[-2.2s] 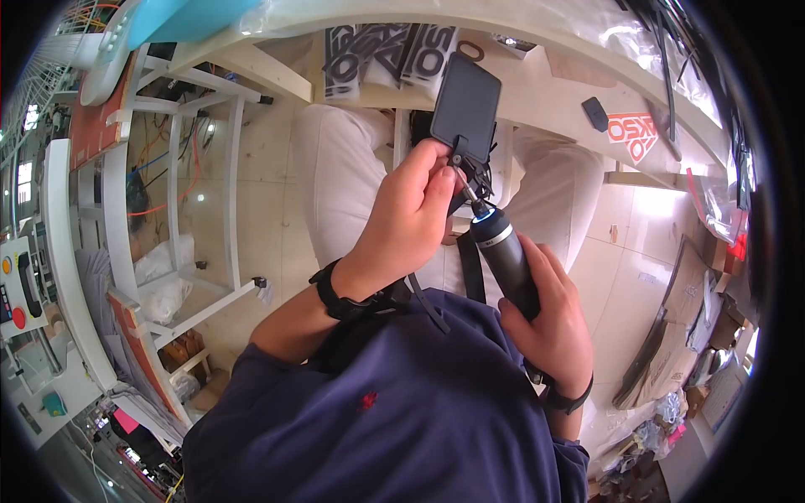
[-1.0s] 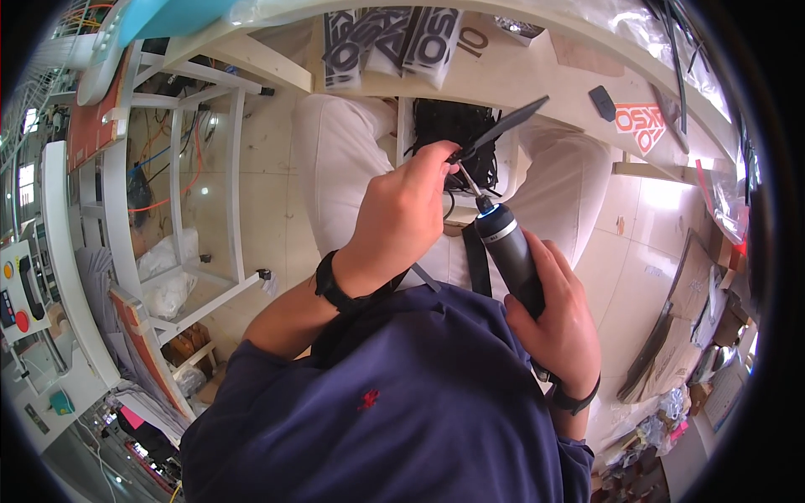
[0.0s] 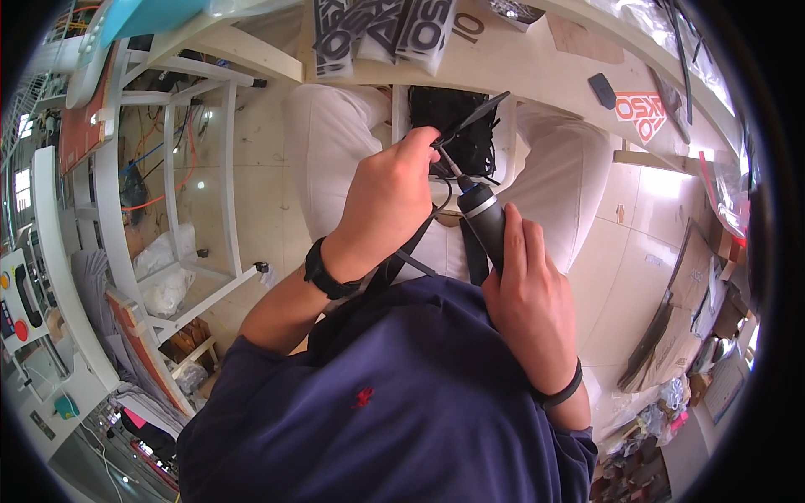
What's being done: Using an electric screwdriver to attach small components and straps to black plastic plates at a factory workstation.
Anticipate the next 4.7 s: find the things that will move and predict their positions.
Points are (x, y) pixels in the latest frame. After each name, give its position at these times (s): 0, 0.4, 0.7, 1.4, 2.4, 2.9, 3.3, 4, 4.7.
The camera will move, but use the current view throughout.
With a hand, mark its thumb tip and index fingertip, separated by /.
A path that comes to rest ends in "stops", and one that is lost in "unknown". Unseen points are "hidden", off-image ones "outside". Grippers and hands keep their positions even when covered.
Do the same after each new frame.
black electric screwdriver: (491, 234) (489, 235) (487, 234) (485, 232) (484, 231) (483, 230) (483, 230) (486, 225) (512, 221)
black plastic tags with straps: (475, 117) (485, 126) (483, 126) (484, 132) (480, 136) (480, 137) (480, 129) (473, 136) (454, 138)
left hand: (426, 151)/(435, 137) (426, 149)/(435, 135) (425, 148)/(436, 133) (425, 147)/(437, 130) (424, 148)/(437, 133) (423, 146)/(437, 133) (424, 146)/(435, 134) (425, 145)/(437, 137) (432, 159)/(446, 117)
right hand: (513, 267)/(515, 210) (508, 271)/(514, 208) (503, 270)/(513, 207) (503, 268)/(511, 207) (503, 266)/(510, 206) (501, 265)/(508, 206) (501, 265)/(509, 206) (508, 259)/(511, 200) (523, 256)/(537, 207)

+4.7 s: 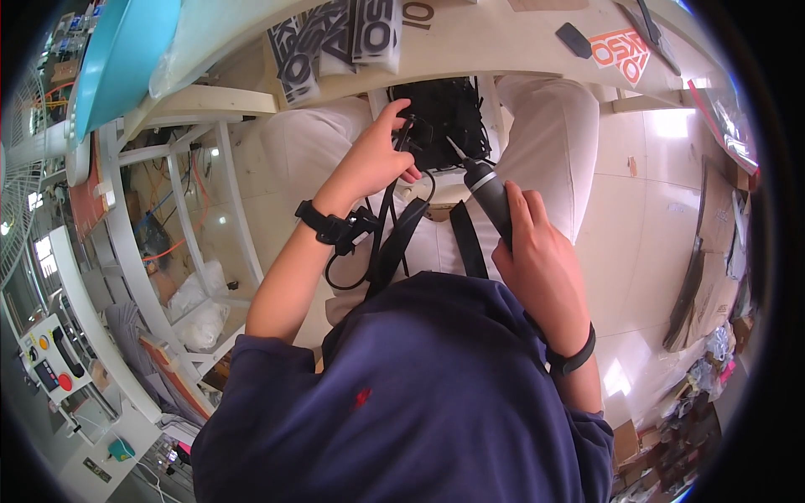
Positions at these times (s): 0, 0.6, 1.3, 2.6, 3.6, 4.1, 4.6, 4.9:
black electric screwdriver: (494, 205) (486, 212) (465, 235) (457, 237) (455, 234) (454, 233) (447, 237) (447, 237)
black plastic tags with straps: (425, 132) (412, 198) (407, 156) (412, 129) (412, 128) (414, 130) (408, 117) (413, 123)
left hand: (407, 159)/(413, 113) (366, 203)/(388, 198) (367, 179)/(378, 177) (384, 188)/(384, 166) (382, 182)/(384, 162) (377, 180)/(383, 161) (374, 175)/(377, 150) (373, 174)/(377, 151)
right hand: (514, 239)/(517, 185) (505, 248)/(506, 197) (487, 268)/(484, 212) (475, 273)/(470, 212) unknown

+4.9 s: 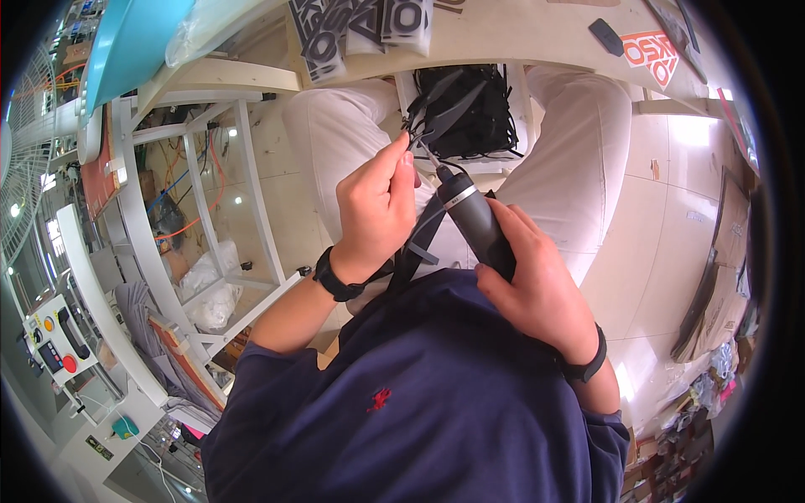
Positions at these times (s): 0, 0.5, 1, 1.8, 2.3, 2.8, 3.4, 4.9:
black electric screwdriver: (479, 228) (478, 227) (477, 225) (476, 224) (477, 222) (479, 220) (572, 205) (561, 187)
black plastic tags with straps: (448, 106) (447, 105) (446, 105) (447, 104) (445, 105) (456, 99) (544, 147) (473, 118)
left hand: (404, 157)/(408, 133) (403, 156)/(408, 133) (405, 156)/(407, 134) (403, 155)/(408, 132) (402, 156)/(406, 134) (406, 144)/(414, 130) (554, 114)/(555, 120) (428, 184)/(442, 173)

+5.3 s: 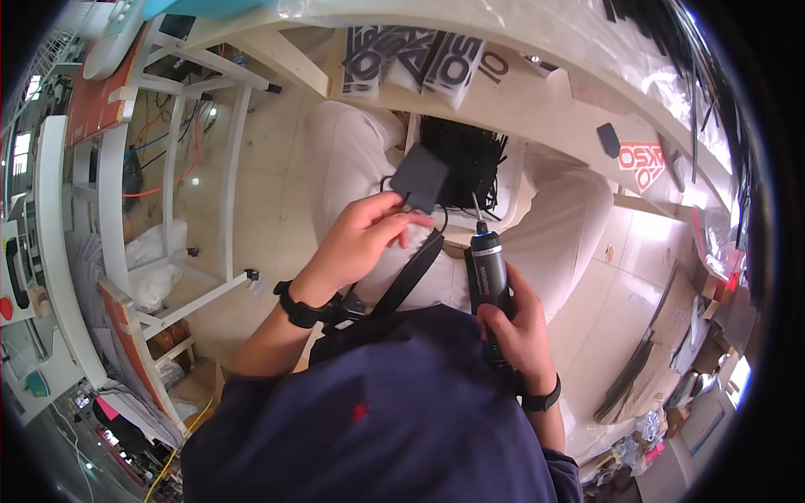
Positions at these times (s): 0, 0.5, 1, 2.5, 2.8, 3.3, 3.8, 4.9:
black electric screwdriver: (492, 284) (482, 292) (480, 290) (476, 284) (512, 265) (534, 251) (546, 252) (527, 258)
black plastic tags with straps: (420, 177) (455, 158) (462, 161) (477, 203) (507, 168) hidden hidden hidden
black plastic tag with strap: hidden hidden hidden hidden hidden hidden (712, 97) (665, 25)
black plastic tag with strap: hidden hidden hidden hidden hidden hidden (707, 85) outside
left hand: (406, 215)/(407, 227) (437, 211)/(442, 212) (424, 213)/(434, 201) (428, 211)/(434, 209) (495, 166)/(512, 154) unknown
right hand: (485, 309)/(491, 264) (480, 322)/(489, 265) (478, 321)/(487, 264) (477, 307)/(487, 258) (507, 290)/(519, 248) (531, 268)/(541, 235) (543, 268)/(549, 237) (522, 281)/(526, 246)

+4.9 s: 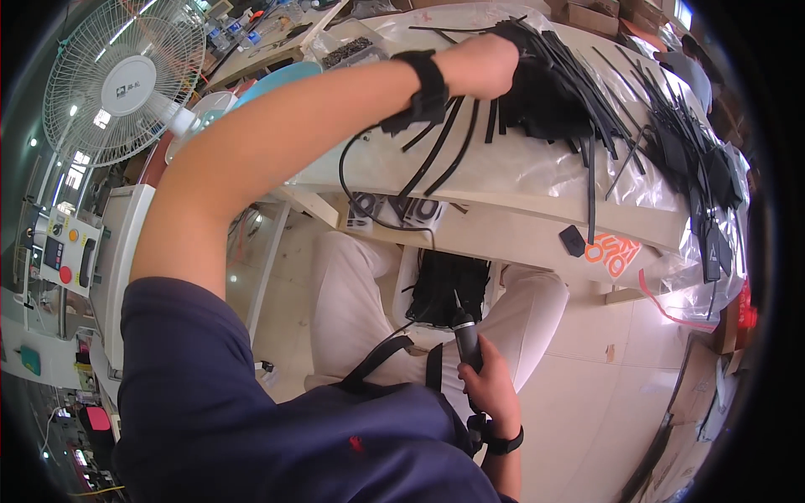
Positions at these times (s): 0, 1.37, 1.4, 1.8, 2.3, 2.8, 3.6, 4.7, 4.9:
black electric screwdriver: (470, 350) (446, 348) stops
black plastic tag with strap: (553, 107) (545, 141) stops
black plastic tag with strap: (535, 78) (502, 96) stops
small metal screws: hidden (377, 122) (378, 122) (373, 121) (368, 113) (315, 63) hidden hidden hidden
left hand: (498, 71)/(489, 72) (375, 127)/(385, 115) (376, 127)/(385, 117) (375, 130)/(379, 124) (368, 120)/(369, 120) (317, 71)/(324, 62) (354, 124)/(358, 122) (288, 82)/(296, 78) (286, 60)/(295, 55)
right hand: (464, 367)/(472, 341) (440, 363)/(449, 335) (440, 363)/(450, 335) (445, 358)/(453, 327) (437, 360)/(446, 333) (441, 359)/(450, 331) (440, 361)/(448, 333) (443, 361)/(453, 333) (445, 358)/(453, 329)

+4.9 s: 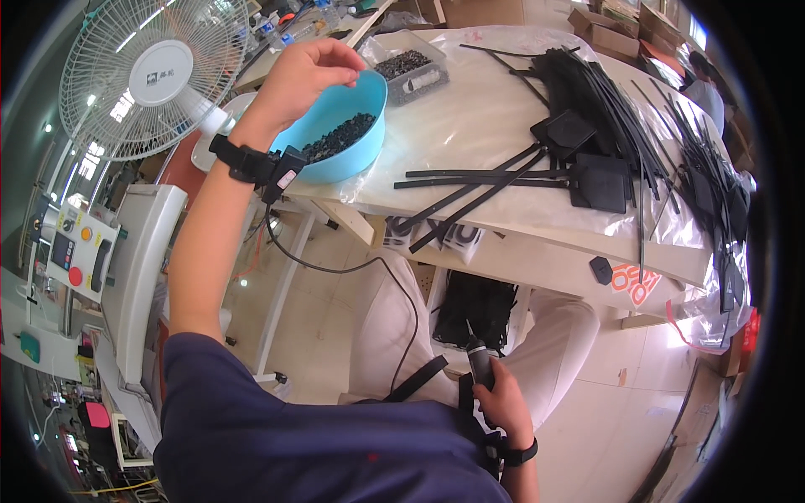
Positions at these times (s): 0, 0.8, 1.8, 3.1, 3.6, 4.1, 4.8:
black electric screwdriver: (484, 372) (515, 376) (475, 409) (548, 380) (535, 389) (529, 389) (521, 398)
black plastic tag with strap: (600, 182) (598, 180) (478, 311) (472, 309) (471, 310) (468, 311) (481, 326)
left hand: (353, 67)/(362, 63) (557, 184)/(557, 172) (473, 336)/(480, 341) (459, 346)/(474, 342) (456, 348)/(463, 347) (457, 346)/(461, 344) (452, 358)/(455, 358)
right hand: (481, 385)/(489, 357) (503, 400)/(515, 358) (479, 419)/(481, 377) (563, 394)/(574, 352) (534, 404)/(563, 360) (525, 403)/(559, 361) (501, 406)/(542, 368)

